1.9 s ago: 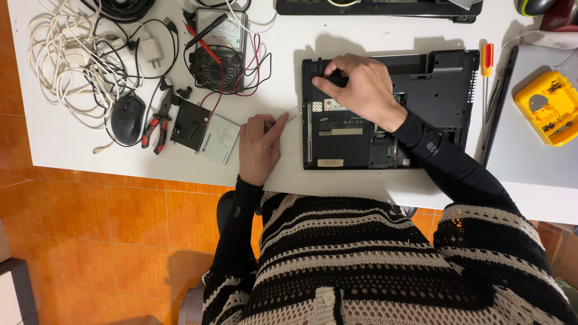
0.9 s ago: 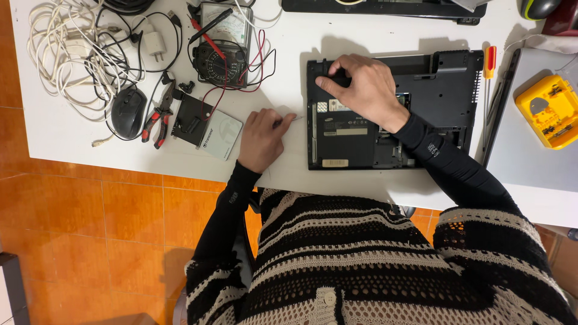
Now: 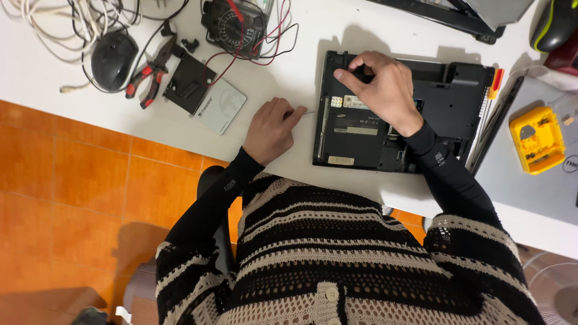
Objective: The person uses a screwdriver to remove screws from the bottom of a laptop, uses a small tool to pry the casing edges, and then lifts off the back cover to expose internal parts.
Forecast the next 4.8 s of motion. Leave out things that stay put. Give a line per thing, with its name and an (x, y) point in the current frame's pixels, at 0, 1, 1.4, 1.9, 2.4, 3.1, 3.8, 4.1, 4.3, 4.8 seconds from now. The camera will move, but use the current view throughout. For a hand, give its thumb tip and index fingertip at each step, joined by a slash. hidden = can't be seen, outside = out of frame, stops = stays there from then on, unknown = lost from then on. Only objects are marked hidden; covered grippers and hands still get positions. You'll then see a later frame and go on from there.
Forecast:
black Samsung laptop: (400, 114) (387, 115) (387, 117) (392, 117) (391, 117) (389, 119) (381, 116) (384, 119) (384, 119) (389, 118)
small thin metal screwdriver: (289, 114) (286, 113) (285, 110) (288, 110) (288, 109) (276, 97) (286, 105) stops
left hand: (284, 123)/(302, 109) (293, 117)/(301, 107) (290, 115)/(301, 104) (294, 116)/(303, 105) (290, 122)/(300, 111) (281, 108)/(294, 96) (292, 111)/(300, 99) stops
right hand: (336, 77)/(354, 71) (341, 78)/(355, 72) (340, 81)/(353, 74) (341, 82)/(356, 76) (341, 85)/(355, 77) (341, 88)/(353, 81) stops

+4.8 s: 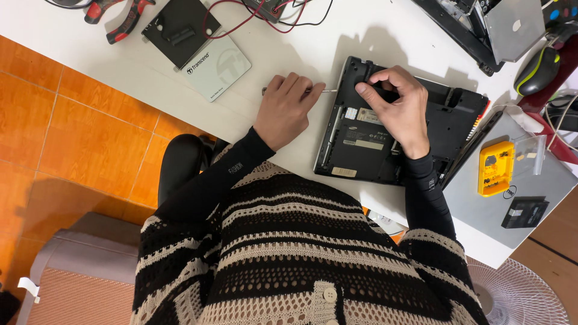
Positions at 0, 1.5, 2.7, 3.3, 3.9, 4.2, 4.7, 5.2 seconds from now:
small thin metal screwdriver: (301, 90) (300, 88) (298, 93) (294, 95) (301, 101) stops
left hand: (302, 99)/(319, 85) (301, 100)/(316, 91) (306, 103)/(319, 95) (301, 104)/(318, 91) (312, 110)/(326, 98) (306, 109)/(322, 98) stops
right hand: (359, 87)/(373, 83) (356, 89)/(370, 85) (354, 96)/(368, 89) (360, 99)/(375, 91) (366, 96)/(381, 90) (367, 96)/(382, 91) (364, 95)/(380, 90) (358, 95)/(373, 89)

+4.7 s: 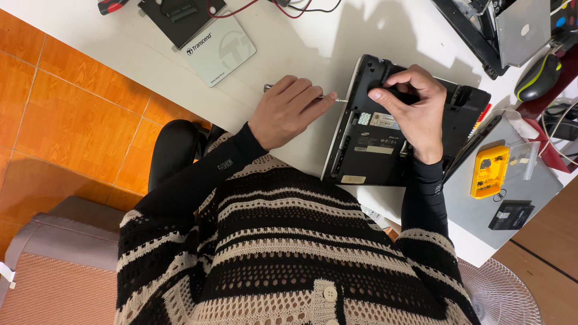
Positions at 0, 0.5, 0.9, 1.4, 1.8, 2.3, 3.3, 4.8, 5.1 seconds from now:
black Samsung laptop: (406, 125) (402, 127) (400, 126) (398, 126) (395, 131) (390, 133) (394, 138) (387, 138) (384, 136)
small thin metal screwdriver: (307, 95) (302, 94) (298, 95) (297, 97) (293, 74) stops
left hand: (316, 104)/(331, 93) (312, 103)/(326, 95) (310, 104)/(323, 94) (305, 107)/(318, 97) (300, 82)/(313, 74) (313, 80)/(315, 81) (302, 83)/(309, 85) (310, 79)/(317, 84) (307, 78)/(314, 81)
right hand: (372, 91)/(388, 87) (365, 91)/(381, 86) (358, 89)/(373, 86) (360, 88)/(373, 86) (360, 86)/(375, 91) (355, 85)/(370, 90) (350, 87)/(373, 97) (330, 64)/(341, 65) (329, 59)/(339, 63)

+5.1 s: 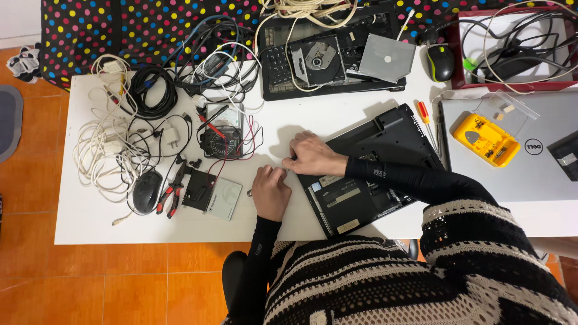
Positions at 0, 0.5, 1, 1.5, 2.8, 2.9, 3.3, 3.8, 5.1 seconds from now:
black Samsung laptop: (368, 172) (358, 156) (360, 164) (350, 156) (346, 146) (343, 147) (343, 142) (349, 147) (348, 149)
small thin metal screwdriver: (269, 183) (280, 185) (295, 189) (289, 187) (282, 208) (282, 210) (284, 212) stops
left hand: (279, 179)/(281, 179) (295, 175)/(280, 173) (319, 182)/(286, 164) (309, 181)/(287, 160) (311, 197)/(295, 182) (309, 201)/(296, 183) (308, 200)/(296, 183) (308, 201)/(295, 181) (308, 200)/(290, 184)
right hand: (286, 161)/(299, 156) (388, 116)/(395, 103) (408, 162)/(428, 148) (395, 190)/(410, 164) (376, 196)/(389, 166) (404, 163)/(416, 144) (397, 130)/(403, 122) (400, 138)/(405, 124) (396, 139)/(398, 125)

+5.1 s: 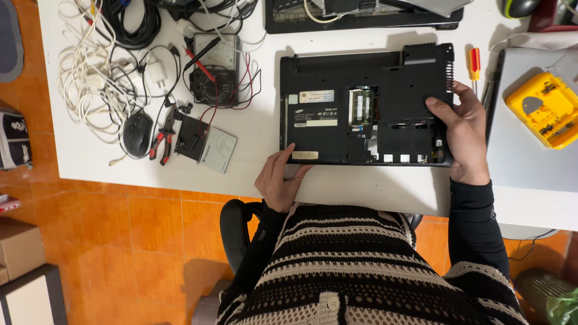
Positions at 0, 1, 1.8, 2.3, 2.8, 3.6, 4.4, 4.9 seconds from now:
small thin metal screwdriver: (284, 176) (274, 175) (274, 179) (259, 152) (265, 135) (272, 134) stops
left hand: (311, 163)/(291, 144) (312, 169)/(302, 151) (309, 164)/(292, 156) (266, 139)/(266, 130) (281, 138)/(282, 131) (285, 136)/(286, 139) (287, 134)/(289, 134) (288, 131)/(289, 133)
right hand: (430, 101)/(438, 83) (433, 103)/(440, 89) (288, 117)/(286, 123) (288, 122)/(290, 121) (288, 132)/(286, 126) (288, 129)/(291, 127) (283, 109)/(290, 110) (287, 109)/(293, 107)

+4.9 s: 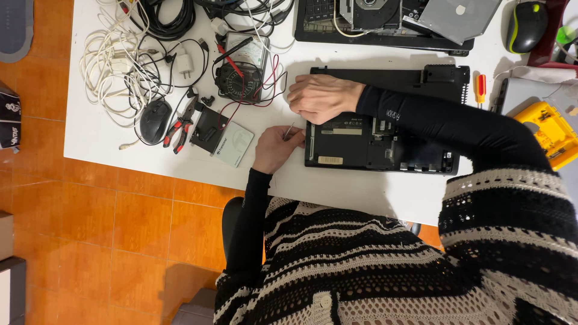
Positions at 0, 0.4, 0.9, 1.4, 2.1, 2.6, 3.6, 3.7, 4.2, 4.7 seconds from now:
small thin metal screwdriver: (288, 132) (289, 133) (276, 126) (286, 119) (284, 120) (284, 121) (285, 118) (286, 117) (286, 126) (289, 126)
left hand: (305, 133)/(304, 135) (305, 135)/(302, 135) (283, 130)/(284, 111) (293, 120)/(292, 113) (294, 122)/(294, 114) (294, 124)/(296, 115) (286, 123)/(297, 113) (286, 121)/(297, 112) (289, 133)/(300, 123) (295, 127)/(297, 124)
right hand: (306, 112)/(313, 110) (308, 115)/(309, 112) (333, 82)/(330, 75) (373, 131)/(373, 124) (389, 144)/(389, 139) (445, 143)/(445, 141) (447, 134)/(470, 116) (446, 133)/(470, 115) (446, 127)/(476, 105) (444, 123)/(473, 102)

